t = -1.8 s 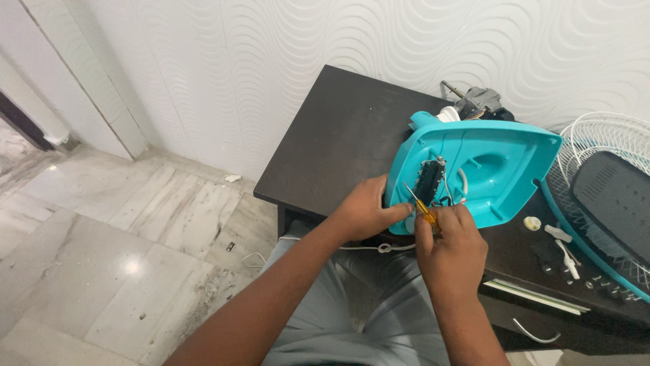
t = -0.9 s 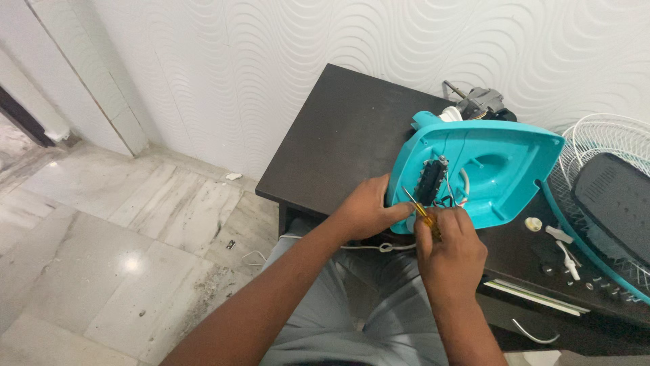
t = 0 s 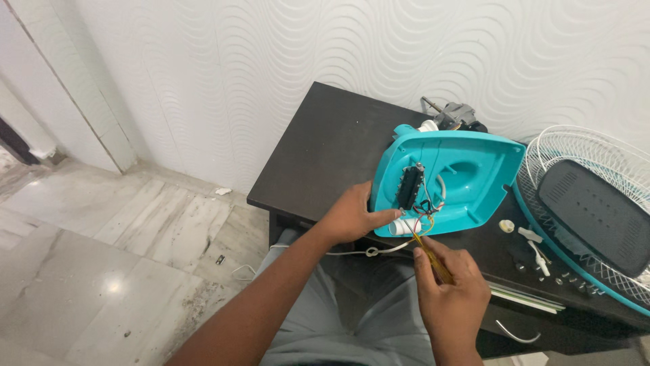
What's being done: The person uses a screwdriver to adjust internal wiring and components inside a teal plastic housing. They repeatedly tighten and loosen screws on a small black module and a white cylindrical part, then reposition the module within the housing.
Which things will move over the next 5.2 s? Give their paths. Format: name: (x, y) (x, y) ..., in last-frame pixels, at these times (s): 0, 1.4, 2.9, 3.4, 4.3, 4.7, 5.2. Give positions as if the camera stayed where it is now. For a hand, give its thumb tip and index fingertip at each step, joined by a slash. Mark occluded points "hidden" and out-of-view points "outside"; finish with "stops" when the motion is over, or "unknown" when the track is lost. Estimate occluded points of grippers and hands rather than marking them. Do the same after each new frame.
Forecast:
yellow-handled screwdriver: (430, 255) (422, 242) (430, 242) stops
right hand: (418, 252)/(428, 239) (421, 244)/(431, 245) (428, 242)/(440, 246) (433, 246)/(448, 247) (438, 250)/(450, 254) (435, 254)/(453, 248) (430, 250)/(452, 233)

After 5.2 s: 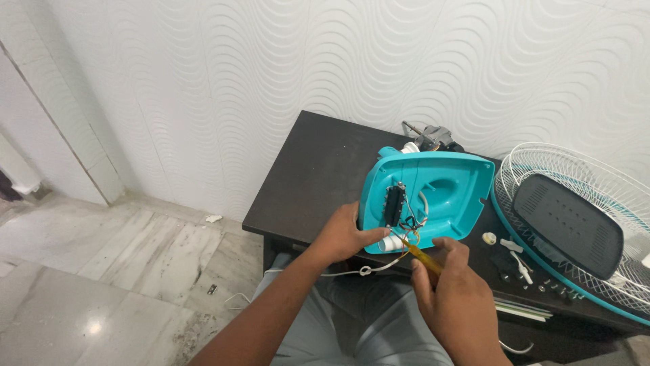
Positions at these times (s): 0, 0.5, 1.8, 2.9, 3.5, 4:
yellow-handled screwdriver: (418, 254) (416, 249) (408, 252) (410, 251) (396, 253) (418, 262)
right hand: (415, 263)/(435, 246) (423, 258)/(438, 258) (415, 260)/(425, 260) (415, 262)/(417, 257) (402, 257)/(412, 266) (414, 268)/(426, 259)

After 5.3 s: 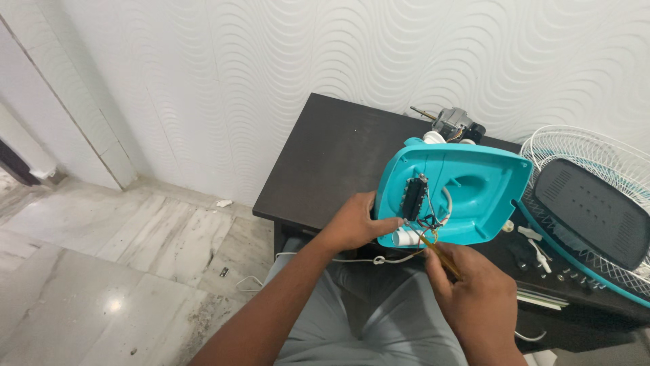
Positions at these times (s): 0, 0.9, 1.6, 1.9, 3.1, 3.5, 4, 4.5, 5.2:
yellow-handled screwdriver: (435, 250) (432, 243) (431, 233) (439, 237) (429, 236) (431, 236) (431, 241) (434, 238) (433, 243)
right hand: (427, 254)/(437, 246) (448, 245)/(447, 251) (438, 243)/(448, 243) (440, 253)/(453, 238) (436, 246)/(441, 242) (434, 250)/(442, 244) (428, 256)/(437, 238) (427, 239)/(444, 228) (426, 246)/(436, 235)

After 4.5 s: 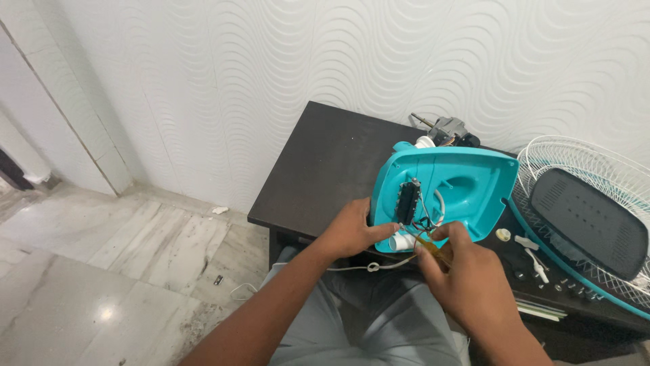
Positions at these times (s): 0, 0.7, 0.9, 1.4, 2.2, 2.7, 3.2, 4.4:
yellow-handled screwdriver: (430, 247) (429, 253) (421, 245) (421, 243) (417, 242) (416, 238) (416, 237) (461, 232)
left hand: (396, 228)/(391, 215) (399, 229)/(392, 215) (397, 228)/(391, 215) (399, 228)/(391, 214) (393, 224)/(390, 213) (392, 224)/(389, 211) (392, 220)/(389, 210) (376, 212)/(365, 183)
right hand: (422, 248)/(439, 237) (422, 255)/(431, 245) (422, 261)/(429, 247) (422, 251)/(428, 247) (417, 251)/(420, 241) (421, 245)/(419, 242) (418, 247)/(418, 240) (446, 229)/(455, 237)

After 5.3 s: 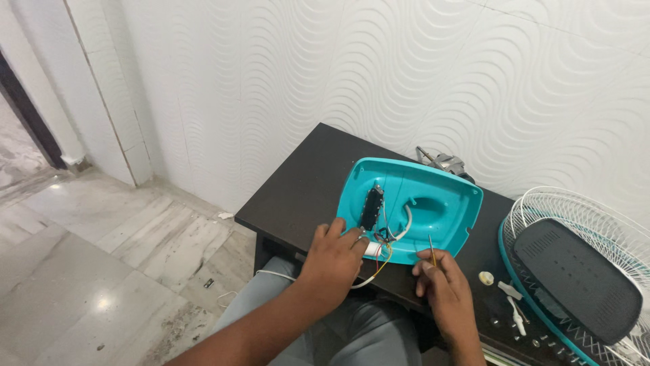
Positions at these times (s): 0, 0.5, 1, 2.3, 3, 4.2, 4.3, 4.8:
teal plastic fan base housing: (409, 211) (411, 210) (408, 212) (416, 226) (417, 229) (420, 228) (421, 230) (425, 231)
yellow-handled screwdriver: (434, 260) (430, 272) (420, 248) (415, 271) (426, 258) (438, 270) (442, 267) (459, 265)
white cylindrical capacitor: (371, 249) (375, 247) (388, 246) (401, 242) (417, 230) (425, 233) (431, 233) (439, 234)
left hand: (357, 261)/(365, 239) (361, 261)/(371, 238) (371, 262)/(387, 246) (391, 239)/(404, 225) (396, 238)/(406, 231) (416, 230)/(421, 227) (420, 236)/(426, 227) (435, 236)/(440, 218)
right hand: (426, 265)/(418, 258) (413, 269)/(414, 268) (407, 245)/(403, 226) (396, 257)/(413, 240) (414, 255)/(425, 237) (417, 254)/(427, 247) (421, 248)/(436, 244) (438, 245)/(441, 234)

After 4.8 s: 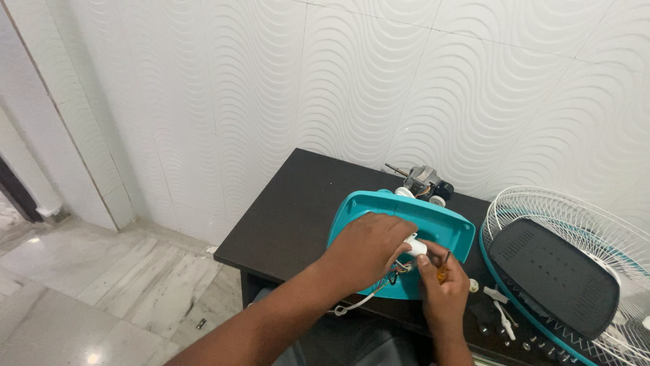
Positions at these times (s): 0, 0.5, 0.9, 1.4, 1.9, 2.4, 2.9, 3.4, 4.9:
teal plastic fan base housing: (403, 244) (412, 245) (403, 239) (400, 237) (399, 238) (398, 238) (397, 234) (399, 234) (382, 225)
yellow-handled screwdriver: (442, 272) (450, 270) (450, 263) (441, 263) (435, 264) (433, 261) (437, 259) (443, 259) (459, 267)
white cylindrical capacitor: (414, 246) (419, 249) (420, 240) (414, 241) (405, 245) (408, 244) (410, 249) (428, 246) (385, 237)
left hand: (410, 249)/(412, 231) (418, 230)/(433, 209) (405, 231)/(424, 186) (398, 255)/(398, 226) (406, 246)/(391, 225) (407, 251)/(391, 225) (406, 253)/(395, 231) (403, 283)/(409, 248) (384, 245)/(383, 224)
right hand: (419, 255)/(421, 243) (429, 256)/(427, 241) (429, 252)/(431, 242) (413, 259)/(424, 240) (404, 263)/(414, 249) (410, 257)/(415, 243) (413, 258)/(418, 255) (421, 255)/(426, 236) (432, 250)/(450, 248)

